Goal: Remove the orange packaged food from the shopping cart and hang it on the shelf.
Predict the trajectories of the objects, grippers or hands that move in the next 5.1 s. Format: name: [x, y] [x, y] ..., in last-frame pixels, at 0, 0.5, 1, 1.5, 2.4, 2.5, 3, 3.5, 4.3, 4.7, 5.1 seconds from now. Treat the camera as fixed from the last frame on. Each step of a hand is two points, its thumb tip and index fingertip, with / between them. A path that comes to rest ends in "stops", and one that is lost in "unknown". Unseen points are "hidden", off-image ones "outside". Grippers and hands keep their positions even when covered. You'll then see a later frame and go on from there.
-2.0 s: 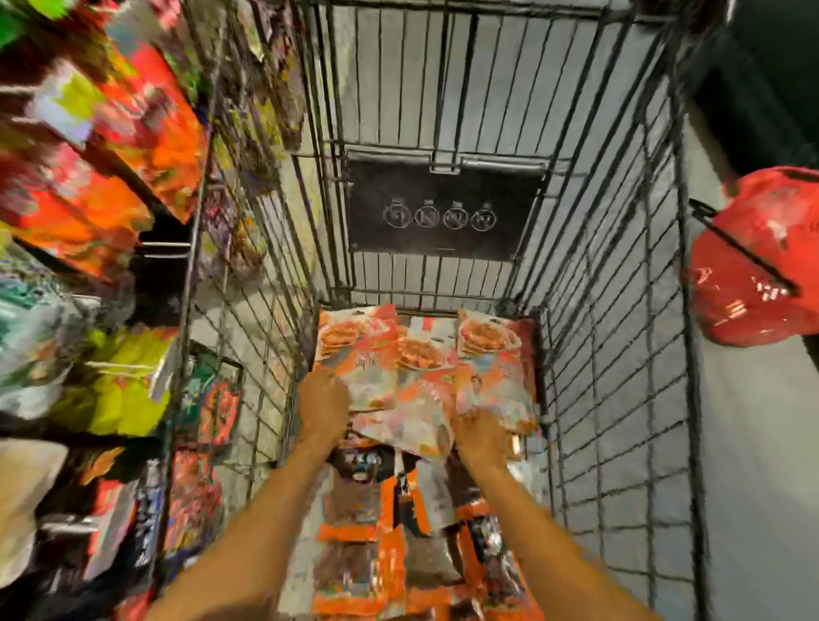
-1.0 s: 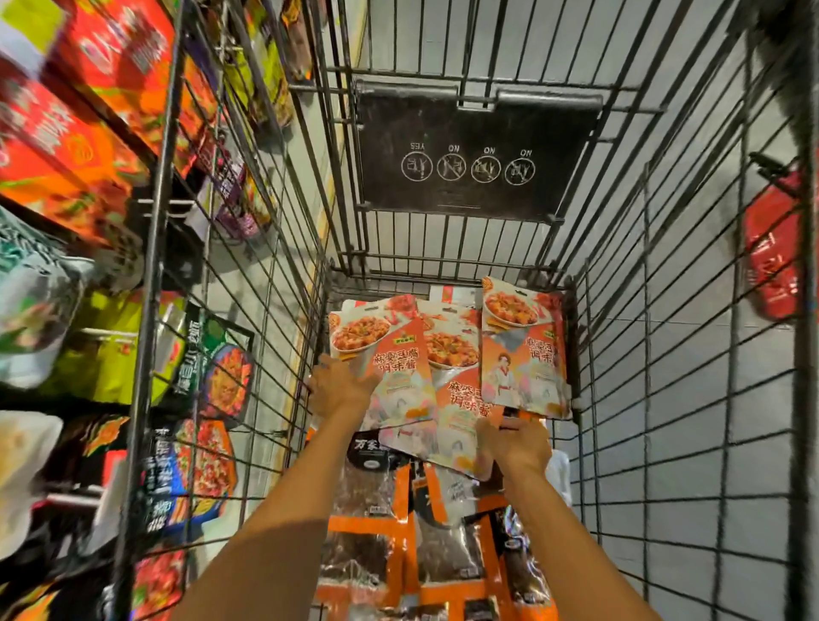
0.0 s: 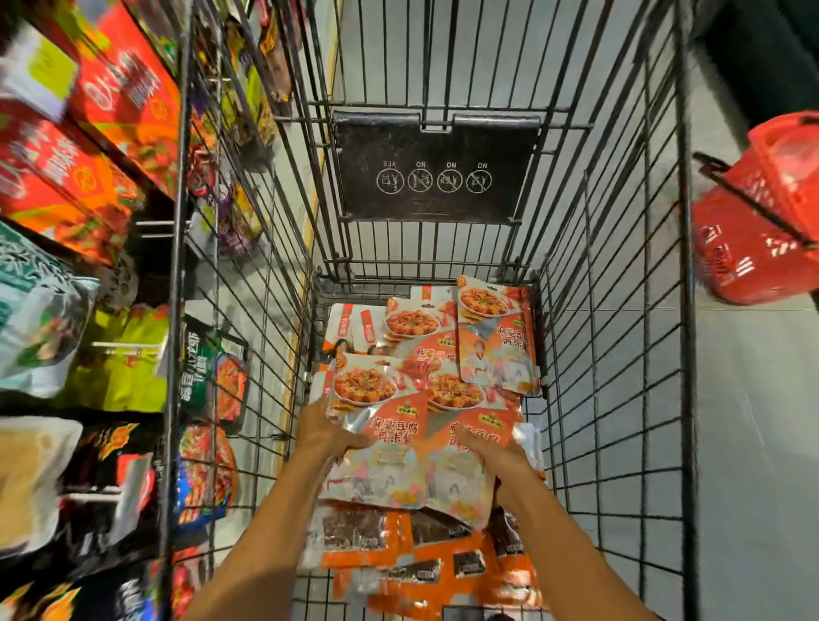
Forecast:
orange mapo tofu sauce packet: [375, 429] [353, 459] hidden hidden hidden hidden hidden hidden hidden hidden hidden
orange mapo tofu sauce packet: [461, 442] [496, 461] outside hidden hidden hidden hidden hidden hidden hidden hidden
left hand: [374, 435]/[339, 405] [357, 462]/[324, 446] unknown
right hand: [450, 433]/[465, 439] [489, 453]/[499, 452] outside unknown

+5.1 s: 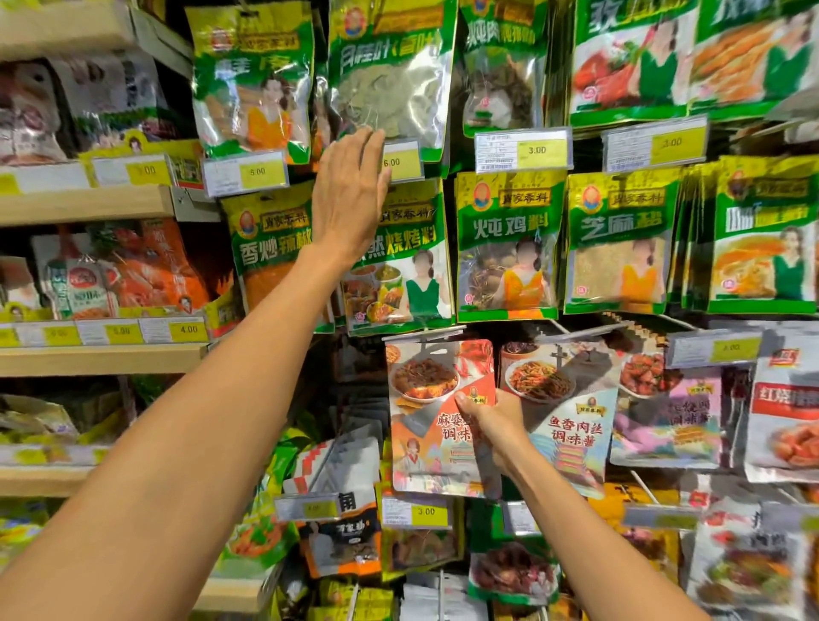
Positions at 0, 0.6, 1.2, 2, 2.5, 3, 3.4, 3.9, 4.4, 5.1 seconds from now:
orange mapo tofu sauce packet: [443, 416] [442, 412] [419, 407] stops
left hand: [385, 167]/[372, 128] [384, 170]/[369, 132] [627, 462]/[622, 446] outside outside outside outside outside outside outside
right hand: [455, 399]/[461, 401] [456, 392]/[463, 402] [732, 503]/[717, 514] unknown

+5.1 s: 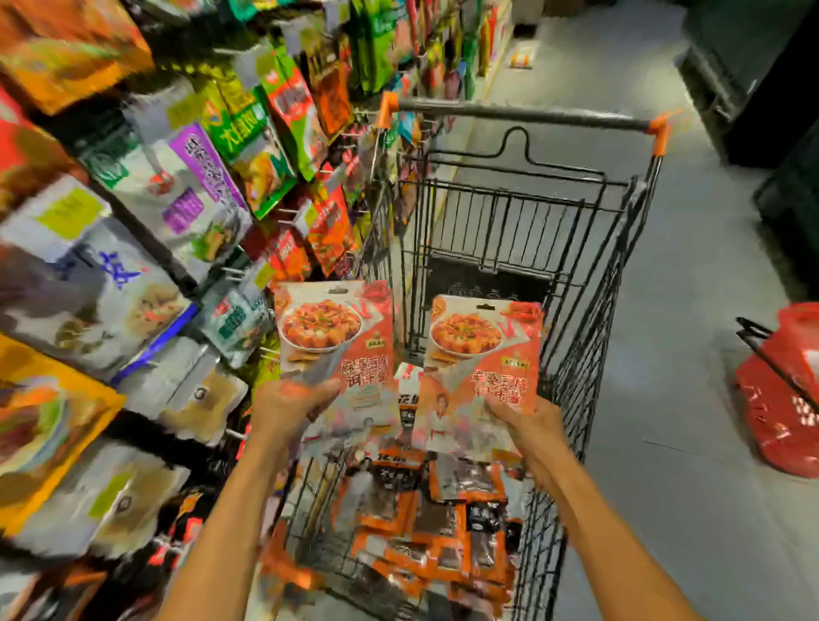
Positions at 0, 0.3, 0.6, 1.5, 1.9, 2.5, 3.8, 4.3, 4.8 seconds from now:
orange mapo tofu sauce packet: [337, 365] outside hidden hidden hidden hidden hidden hidden hidden
orange mapo tofu sauce packet: [480, 375] [357, 378] hidden hidden hidden hidden hidden hidden hidden
left hand: [341, 383]/[318, 402] [5, 504]/[40, 503] unknown
right hand: [484, 396]/[491, 391] [379, 418]/[386, 393] unknown

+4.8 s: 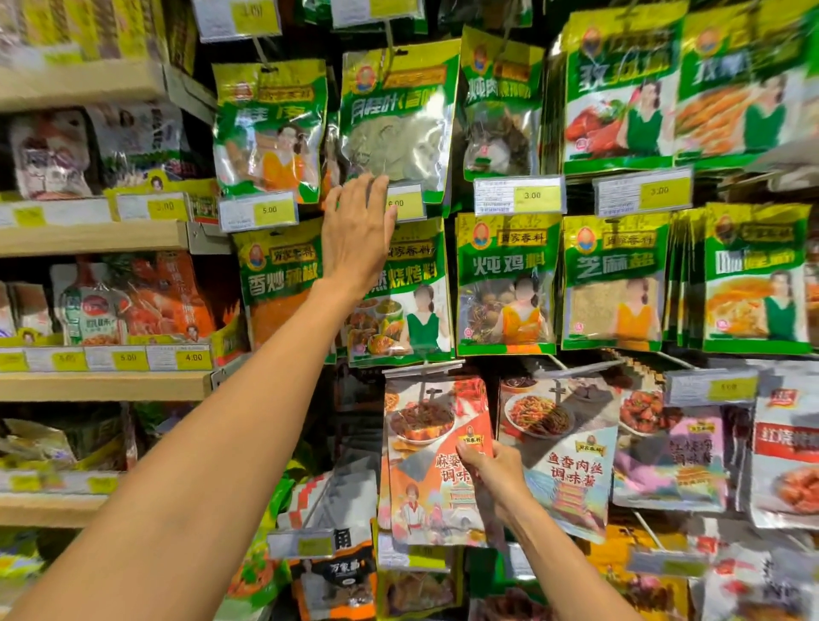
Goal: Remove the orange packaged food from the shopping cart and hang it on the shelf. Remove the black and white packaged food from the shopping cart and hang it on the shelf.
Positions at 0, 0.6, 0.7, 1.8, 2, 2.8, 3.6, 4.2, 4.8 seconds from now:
left hand: [390, 206]/[378, 177] [385, 219]/[379, 188] [403, 245]/[400, 224] outside outside outside outside outside outside
right hand: [456, 446]/[459, 457] [462, 446]/[476, 444] [484, 447]/[499, 435] unknown

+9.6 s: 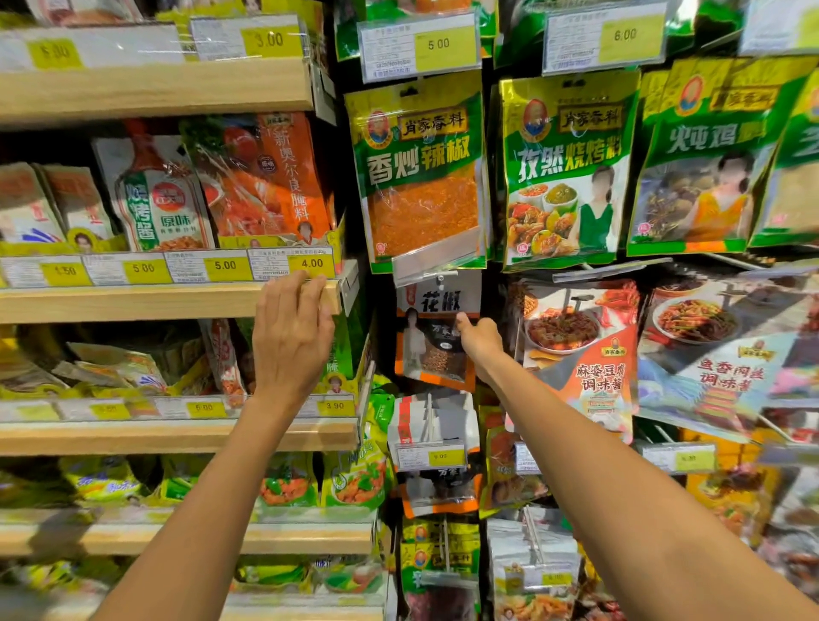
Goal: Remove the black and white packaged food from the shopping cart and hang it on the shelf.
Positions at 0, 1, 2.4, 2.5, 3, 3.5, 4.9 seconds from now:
black and white peppercorn packet: [438, 329] hidden hidden hidden hidden hidden [735, 373]
left hand: [321, 297]/[312, 277] outside outside outside outside outside outside
right hand: [461, 313]/[460, 332] outside outside outside outside outside outside

